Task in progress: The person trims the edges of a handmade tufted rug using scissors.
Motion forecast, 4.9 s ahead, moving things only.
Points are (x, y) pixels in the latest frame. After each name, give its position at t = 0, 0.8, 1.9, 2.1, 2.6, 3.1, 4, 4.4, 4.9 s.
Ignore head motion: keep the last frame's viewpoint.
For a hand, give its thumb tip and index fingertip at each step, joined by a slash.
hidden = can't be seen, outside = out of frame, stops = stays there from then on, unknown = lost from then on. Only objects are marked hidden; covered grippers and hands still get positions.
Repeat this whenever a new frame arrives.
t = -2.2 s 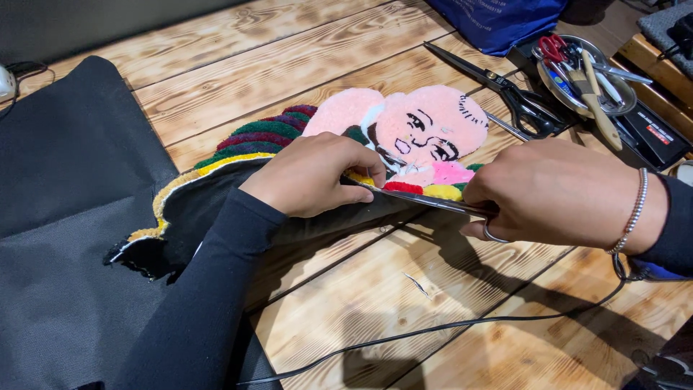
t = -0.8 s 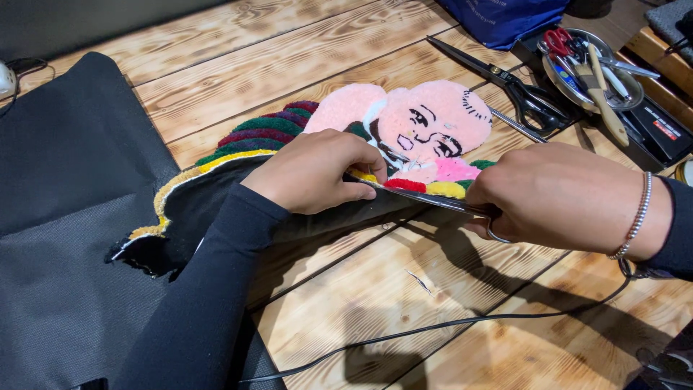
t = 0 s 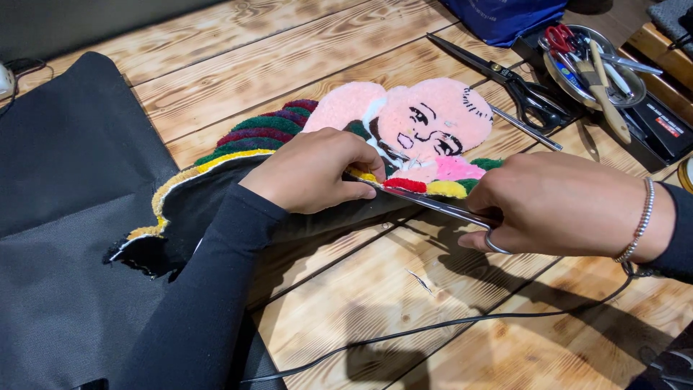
silver metal scissors: (446, 210) (446, 204) (445, 206) (445, 206) (444, 210) (442, 218) (433, 221) stops
right hand: (465, 249)/(484, 228) (469, 244)/(485, 225) (469, 237)/(479, 224) (466, 242)/(480, 224) (456, 248)/(482, 228) (451, 261)/(492, 244) (438, 250)/(472, 240) (438, 264)/(481, 246) (438, 264)/(477, 249)

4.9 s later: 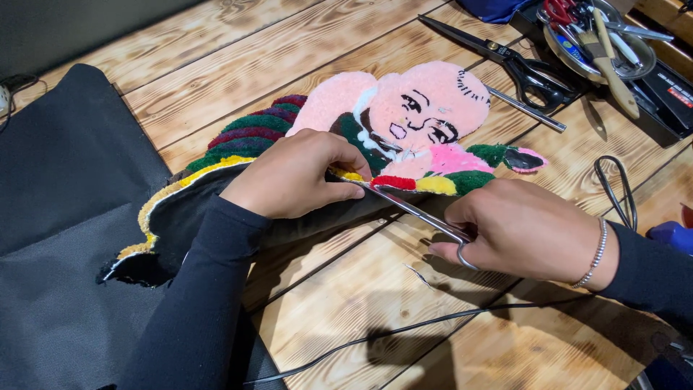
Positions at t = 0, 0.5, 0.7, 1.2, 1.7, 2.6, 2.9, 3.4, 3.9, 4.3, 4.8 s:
right hand: (434, 257)/(474, 239) (433, 249)/(465, 231) (434, 253)/(469, 235) (426, 250)/(463, 232) (429, 252)/(463, 233) (430, 243)/(461, 226) (433, 259)/(471, 240) (435, 249)/(467, 227) (431, 243)/(464, 225) stops

